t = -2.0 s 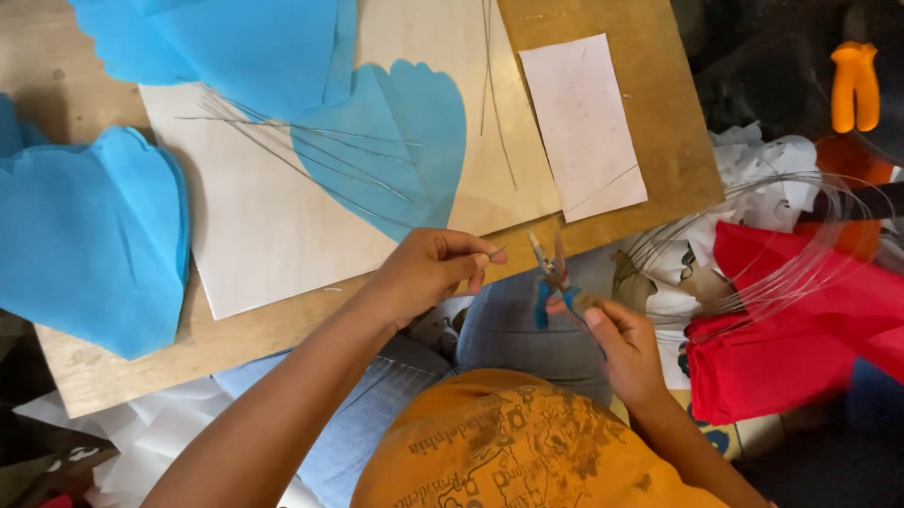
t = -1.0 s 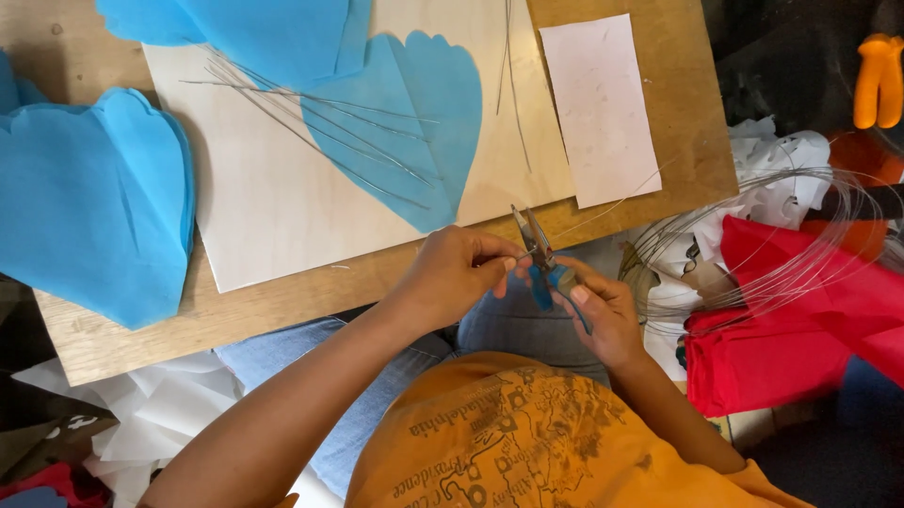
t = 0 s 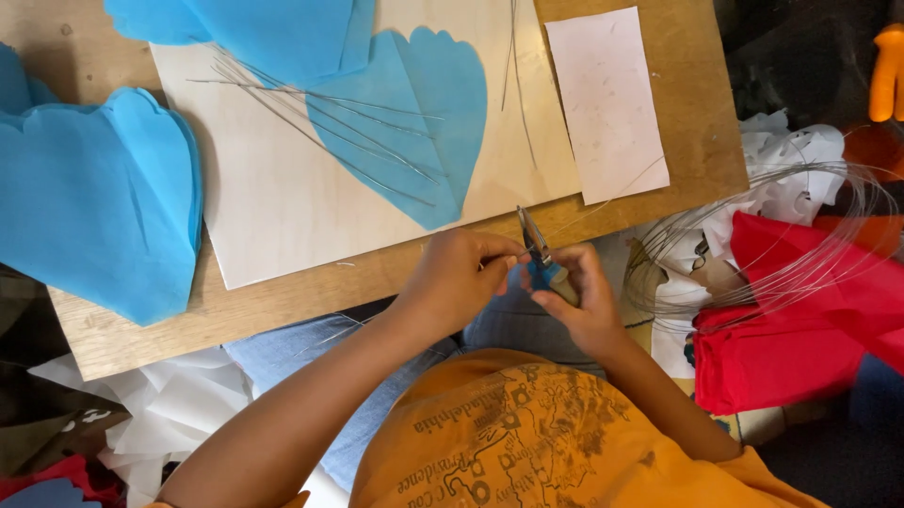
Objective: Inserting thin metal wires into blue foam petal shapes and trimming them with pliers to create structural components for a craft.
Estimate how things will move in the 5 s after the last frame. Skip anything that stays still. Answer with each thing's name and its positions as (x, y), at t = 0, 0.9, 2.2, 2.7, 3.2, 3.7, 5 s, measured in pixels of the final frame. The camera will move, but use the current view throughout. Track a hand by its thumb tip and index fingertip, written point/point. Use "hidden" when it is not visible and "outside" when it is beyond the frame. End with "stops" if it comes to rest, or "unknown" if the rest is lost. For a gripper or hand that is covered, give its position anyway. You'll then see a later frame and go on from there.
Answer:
blue-handled needle-nose pliers: (541, 262) (556, 234) (660, 152) (627, 101) stops
coil of thin metal wire: (760, 240) (861, 247) (861, 247) (862, 225) outside outside outside
short length of thin wire: (424, 292) (377, 251) (268, 38) stops
left hand: (505, 260)/(522, 258) (518, 222)/(525, 219) (804, 85)/(801, 55) (467, 334)/(478, 323) (511, 331)/(522, 268) (445, 240)/(438, 222) (469, 247)/(454, 239)
right hand: (524, 296)/(544, 258) (530, 260)/(534, 276) (620, 173)/(655, 132) (730, 165)/(731, 120) (757, 185)/(753, 163) (523, 251)/(514, 247) (482, 253)/(471, 262)

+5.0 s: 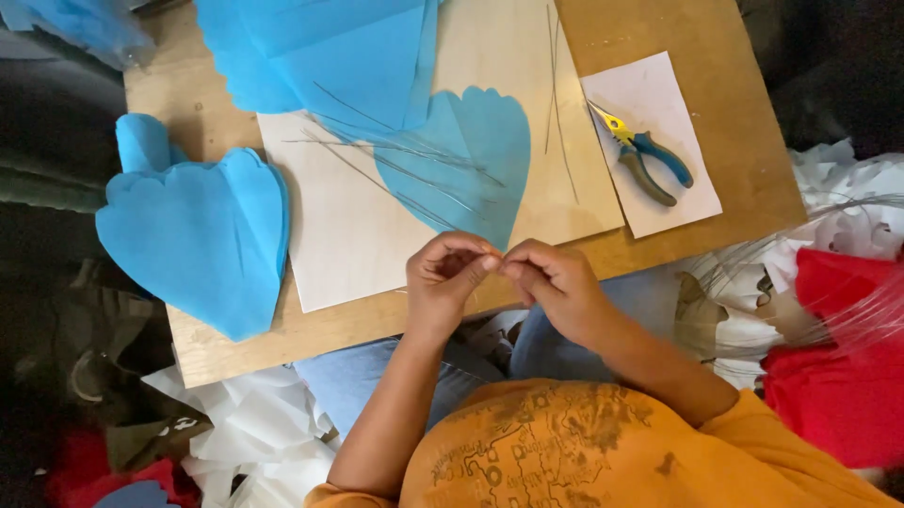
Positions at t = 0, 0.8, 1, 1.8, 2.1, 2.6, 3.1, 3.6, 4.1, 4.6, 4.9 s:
coil of thin metal wire: (819, 278) (740, 266) (739, 259) (743, 263) (763, 264) (784, 249) (812, 245) (879, 256) outside (864, 260) (846, 259)
short length of thin wire: (355, 110) (355, 110) (355, 110) (355, 110) (355, 110) (355, 110) (355, 110) (350, 101) (442, 25) (504, 172) (467, 175)
left hand: (500, 261)/(487, 254) (432, 232)/(437, 233) (448, 239)/(450, 242) (354, 194)/(363, 189) (455, 219)/(457, 213) (412, 196)/(416, 190) (451, 199)/(451, 181) (406, 120)/(412, 132) (448, 53)/(442, 42) (520, 207)/(513, 193) (464, 179)/(471, 165)
right hand: (511, 267)/(501, 274) (514, 263)/(498, 261) (495, 265)/(481, 261) (521, 272)/(507, 270) (516, 264)/(503, 262) (549, 247)/(536, 246) (554, 249)/(538, 243) (597, 223)/(588, 212) (621, 209)/(611, 198) (556, 245)/(550, 234) (547, 268)/(537, 260)

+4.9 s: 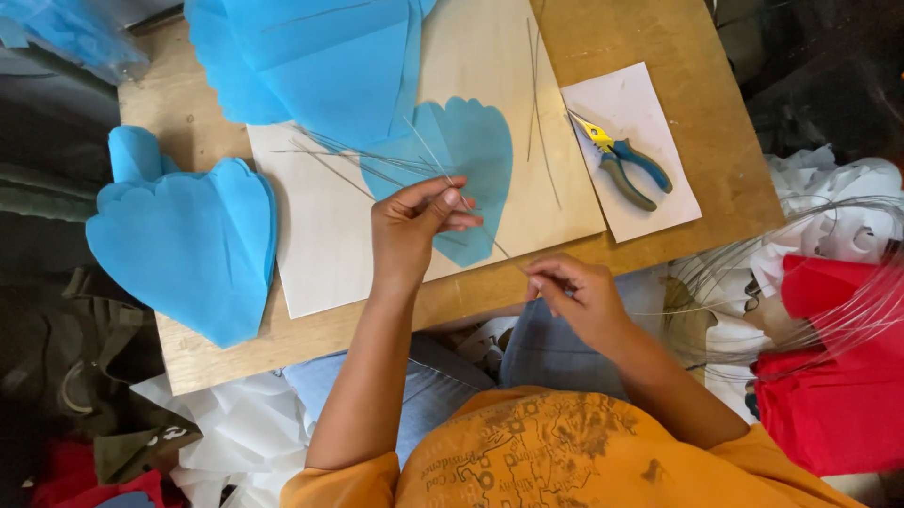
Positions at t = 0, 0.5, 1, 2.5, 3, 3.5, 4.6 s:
coil of thin metal wire: (798, 278) (802, 266) (752, 229) (745, 241) (778, 265) (801, 268) (834, 280)
short length of thin wire: (455, 190) (447, 204) (451, 210) (456, 210) (458, 216) (459, 217) (482, 206)
left hand: (453, 194)/(459, 180) (426, 184)/(434, 176) (462, 218)/(467, 209) (484, 227)/(490, 220) (480, 232)/(485, 220) (467, 228)/(470, 225) (488, 209)/(483, 198)
right hand: (537, 280)/(527, 272) (539, 297)/(527, 292) (530, 239)/(522, 237) (471, 212)/(462, 185) (464, 222)/(461, 207) (458, 215)/(458, 210) (448, 169)/(454, 164)

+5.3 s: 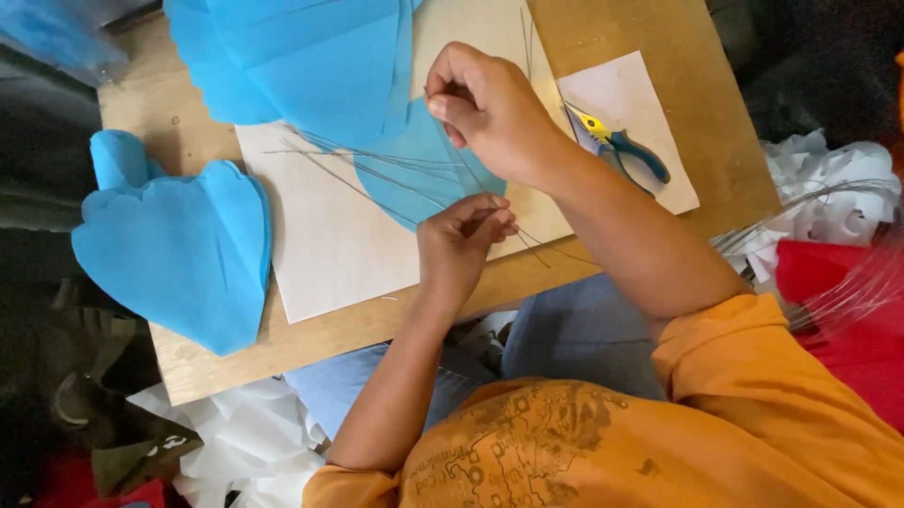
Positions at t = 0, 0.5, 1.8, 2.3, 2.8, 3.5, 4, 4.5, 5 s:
coil of thin metal wire: (819, 258) (826, 263) (818, 260) (827, 260) (828, 259) (837, 264) stops
short length of thin wire: (480, 190) (479, 185) (445, 187) (465, 165) (467, 161) (456, 144) (459, 142) (445, 148) (450, 147)
left hand: (506, 214)/(507, 208) (501, 211)/(504, 203) (474, 202)/(471, 194) (510, 231)/(504, 217) (523, 223)/(522, 219) (510, 221)/(508, 205) (514, 219)/(512, 206) (501, 220)/(497, 209) (498, 212)/(497, 203)
right hand: (438, 106)/(438, 106) (433, 115)/(433, 112) (511, 231)/(505, 224) (511, 205)/(502, 202) (507, 194)/(497, 189) (492, 193)/(491, 189) (494, 188)/(494, 180) (481, 193)/(483, 188) (485, 191)/(485, 185)

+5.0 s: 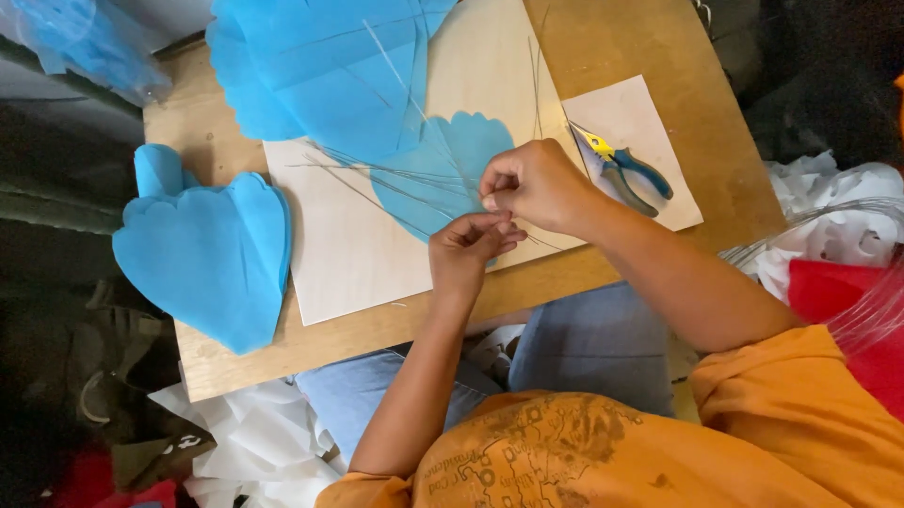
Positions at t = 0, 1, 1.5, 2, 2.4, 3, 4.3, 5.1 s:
blue-handled needle-nose pliers: (617, 161) (617, 161) (617, 161) (617, 161) (617, 161) (617, 161) (624, 145) (581, 341)
coil of thin metal wire: (831, 278) (806, 274) (805, 272) (789, 260) (789, 256) (785, 261) (741, 240) (724, 279)
short length of thin wire: (459, 167) (424, 181) (432, 205) (465, 314) (470, 330) (471, 330) (451, 352) (432, 342)
left hand: (504, 228)/(504, 219) (496, 221)/(494, 215) (490, 224)/(487, 220) (513, 299)/(525, 296) (525, 310)/(535, 302) (523, 309)/(532, 302) (520, 336)/(527, 341) (499, 313)/(507, 306)
right hand: (491, 207)/(491, 202) (530, 230)/(529, 227) (533, 222)/(528, 229) (535, 280)/(539, 291) (555, 282)/(558, 289) (552, 280)/(553, 296) (640, 161)/(646, 158) (606, 382)/(633, 392)

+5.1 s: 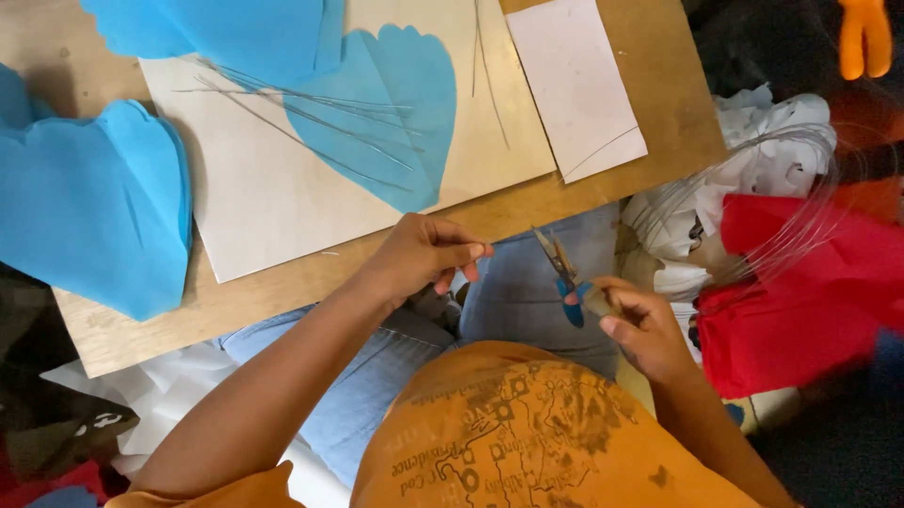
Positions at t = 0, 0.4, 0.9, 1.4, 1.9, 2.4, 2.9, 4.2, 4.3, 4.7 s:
blue-handled needle-nose pliers: (572, 282) (549, 261) (543, 270) (556, 273) (554, 272) (552, 269) (543, 259) (544, 237) (527, 248) (561, 241)
coil of thin metal wire: (734, 209) (736, 202) (729, 205) (721, 213) (719, 213) (717, 217) (755, 199) (765, 227) stops
short length of thin wire: (403, 289) (417, 292) (439, 288) (437, 296) (437, 301) (423, 295) (412, 301) (273, 78) (289, 89) (289, 89)
left hand: (478, 254)/(486, 246) (492, 263)/(508, 259) (509, 267)/(528, 260) (517, 275)/(538, 277) (520, 280)/(540, 278) (513, 277)/(533, 275) (503, 268)/(518, 261) (391, 100)/(389, 105) (484, 118)/(465, 139) (459, 179)/(473, 167)
right hand: (591, 323)/(618, 332) (574, 303)/(597, 312) (579, 317)/(591, 314) (580, 317)/(574, 311) (582, 313)/(569, 306) (575, 307)/(572, 301) (533, 279)/(547, 244) (531, 259)/(530, 245) (517, 264)/(520, 235) (555, 251)/(541, 205)

